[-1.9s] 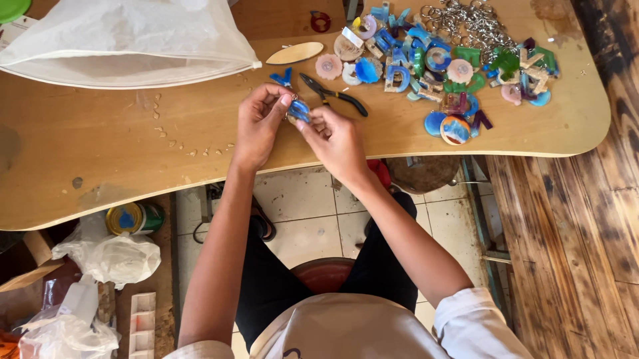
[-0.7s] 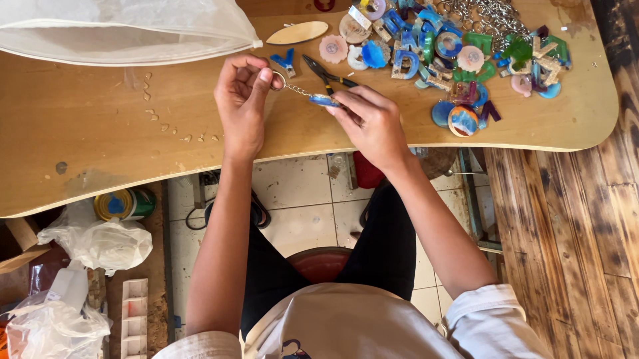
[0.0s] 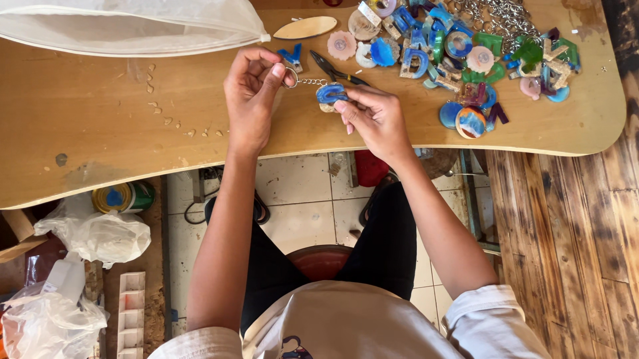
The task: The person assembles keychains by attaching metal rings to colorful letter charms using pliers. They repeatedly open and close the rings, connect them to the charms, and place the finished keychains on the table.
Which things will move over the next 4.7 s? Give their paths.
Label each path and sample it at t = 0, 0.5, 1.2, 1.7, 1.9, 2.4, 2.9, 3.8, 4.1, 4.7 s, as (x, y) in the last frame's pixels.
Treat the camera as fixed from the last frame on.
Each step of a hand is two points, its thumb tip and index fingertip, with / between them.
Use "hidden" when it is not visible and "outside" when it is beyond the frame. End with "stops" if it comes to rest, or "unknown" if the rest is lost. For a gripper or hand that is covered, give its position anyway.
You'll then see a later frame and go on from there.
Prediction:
blue letter charm keychain: (330, 95) (336, 94) (333, 105) (335, 108) (337, 108) (331, 110) (329, 111) (329, 96) (353, 101) (560, 61)
left hand: (282, 65)/(277, 63) (307, 85)/(317, 82) (314, 88)/(313, 96) (318, 92)/(318, 99) (319, 93)/(319, 100) (314, 90)/(314, 97) (314, 91)/(313, 98) (324, 90)/(324, 91) (331, 82)/(335, 66) (330, 90)/(335, 81)
right hand: (338, 105)/(330, 93) (341, 103)/(336, 88) (341, 111)/(339, 98) (342, 113)/(337, 102) (345, 111)/(340, 105) (337, 116)/(333, 117) (335, 115)/(331, 117) (324, 105)/(322, 79) (358, 89)/(355, 80) (573, 50)/(575, 50)

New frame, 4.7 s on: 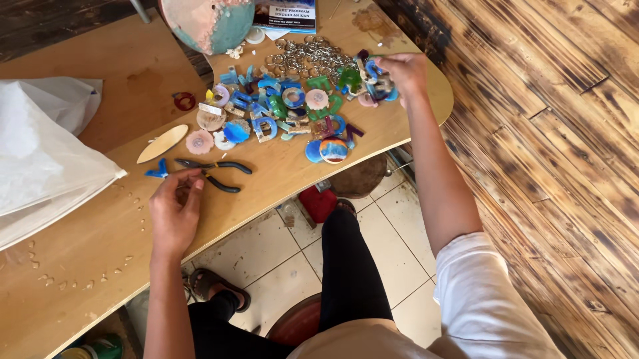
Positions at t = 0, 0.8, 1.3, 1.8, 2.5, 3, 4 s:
black-handled needle-nose pliers: (206, 169) (206, 169) (206, 169) (206, 169) (206, 169) (206, 169) (195, 151)
metal key ring with chain: hidden hidden (299, 59) (296, 39) (152, 169) (163, 190) (160, 196)
left hand: (198, 182)/(200, 173) (193, 180)/(197, 175) (195, 178)/(202, 176) (192, 177)/(201, 175) (144, 168)/(178, 165) (135, 179)/(146, 170) (147, 187)/(168, 184)
right hand: (375, 61)/(378, 60) (308, 68)/(293, 64) (295, 66)/(292, 67) (300, 38)/(297, 36) (161, 171)/(158, 167) (171, 191)/(168, 191) (206, 142)/(204, 154)

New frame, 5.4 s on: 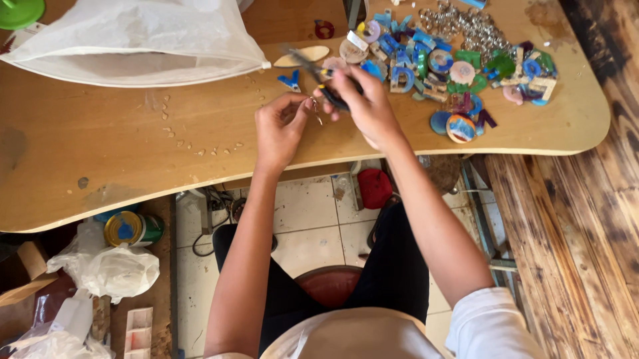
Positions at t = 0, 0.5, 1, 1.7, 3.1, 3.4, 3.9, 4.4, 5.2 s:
black-handled needle-nose pliers: (321, 80) (328, 84) (338, 68) (328, 85) (309, 71) (307, 68) (304, 64) (336, 72) (317, 103)
metal key ring with chain: (312, 106) (298, 98) (312, 108) (322, 118) (302, 97) (300, 93) (303, 92) (295, 91) (285, 95)
left hand: (312, 103)/(316, 103) (292, 90)/(301, 88) (311, 100)/(316, 101) (326, 112)/(327, 116) (301, 91)/(301, 92) (298, 92)/(300, 94) (303, 95)/(306, 92) (295, 90)/(297, 89) (280, 89)/(285, 88)
right hand: (332, 78)/(321, 79) (356, 89)/(349, 97) (338, 101)/(352, 93) (331, 107)/(358, 106) (311, 97)/(326, 89) (305, 93)/(331, 97) (307, 88)/(336, 91) (367, 78)/(359, 102) (352, 102)/(355, 123)

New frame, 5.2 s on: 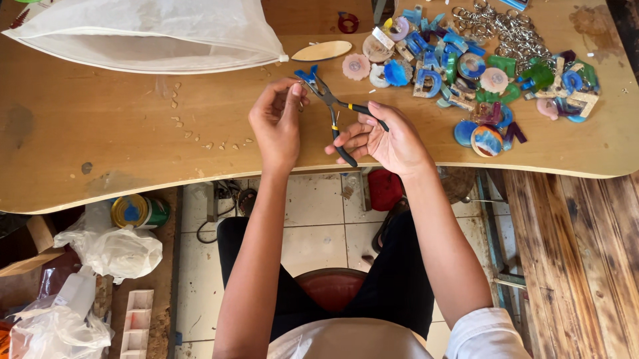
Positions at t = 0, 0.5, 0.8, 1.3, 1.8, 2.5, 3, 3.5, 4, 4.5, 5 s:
metal key ring with chain: (301, 92) (301, 90) (304, 91) (306, 90) (302, 98) (302, 95) (302, 91) (319, 94) (326, 100) (319, 98) (315, 95)
blue scalloped round charm: (397, 73) (397, 73) (397, 73) (397, 73) (397, 73) (397, 73) (398, 74) (360, 88) (349, 99) (333, 109) (331, 105)
left hand: (296, 85)/(301, 84) (296, 85)/(303, 86) (302, 86)/(308, 86) (302, 84)/(310, 88) (298, 87)/(305, 90) (296, 86)/(303, 88) (297, 86)/(306, 90) (314, 92)/(320, 95) (321, 100)/(327, 105) (315, 95)/(320, 100) (310, 92)/(317, 98)
right hand: (372, 105)/(373, 128) (365, 104)/(366, 125) (369, 101)/(340, 115) (370, 102)/(343, 117) (367, 103)/(341, 118) (334, 119)/(343, 101) (386, 85)/(397, 61) (362, 97)/(366, 67) (356, 104)/(358, 83) (335, 126)/(337, 120) (343, 122)/(354, 107)

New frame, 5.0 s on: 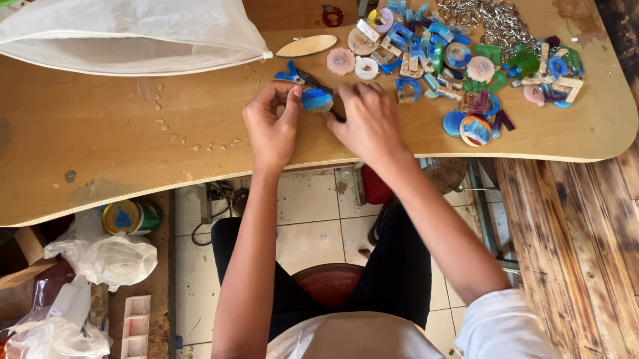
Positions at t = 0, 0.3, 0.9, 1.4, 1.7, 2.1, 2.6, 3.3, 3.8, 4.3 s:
black-handled needle-nose pliers: (323, 91) (338, 86) (329, 104) (329, 104) (331, 104) (333, 105) (335, 107) (329, 109) stops
blue scalloped round charm: (316, 100) (312, 93) (308, 100) (307, 105) (306, 107) stops
right hand: (330, 117)/(341, 101) (346, 103)/(353, 113) (371, 110)/(375, 138) (371, 106)/(379, 131) (373, 100)/(381, 125) (375, 102)/(383, 126) (374, 105)/(381, 126) (367, 114)/(355, 130) (368, 110)/(372, 131) (360, 111)/(368, 132)

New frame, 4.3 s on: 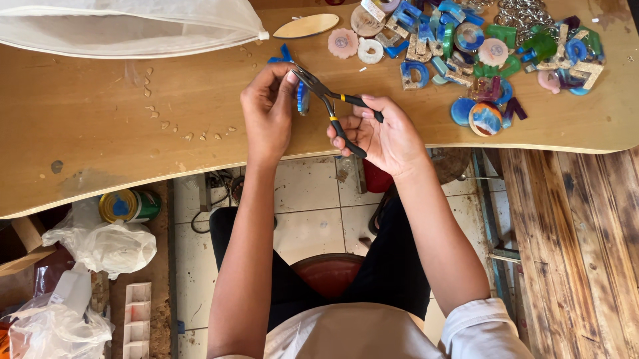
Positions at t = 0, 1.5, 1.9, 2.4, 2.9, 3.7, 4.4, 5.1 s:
black-handled needle-nose pliers: (326, 94) (339, 91) (331, 94) (329, 99) (331, 98) (346, 70) (346, 75) (346, 75)
metal key ring with chain: (295, 72) (294, 71) (293, 70) (298, 74) (296, 74) (302, 74) (337, 101) (599, 103)
blue scalloped round charm: (302, 97) (310, 91) (307, 91) (302, 102) (303, 100) (321, 87) (372, 115) (566, 88)
left hand: (293, 71)/(301, 81) (292, 70)/(297, 80) (290, 70)/(294, 78) (295, 73)/(301, 81) (296, 74)/(300, 84) (299, 72)/(302, 81) (332, 93)/(331, 83) (322, 90)/(329, 90)
right hand: (363, 98)/(371, 121) (375, 99)/(344, 111) (369, 102)/(343, 118) (368, 102)/(375, 126) (363, 101)/(374, 123) (352, 83)/(357, 70) (370, 112)/(369, 104) (583, 97)/(592, 89)

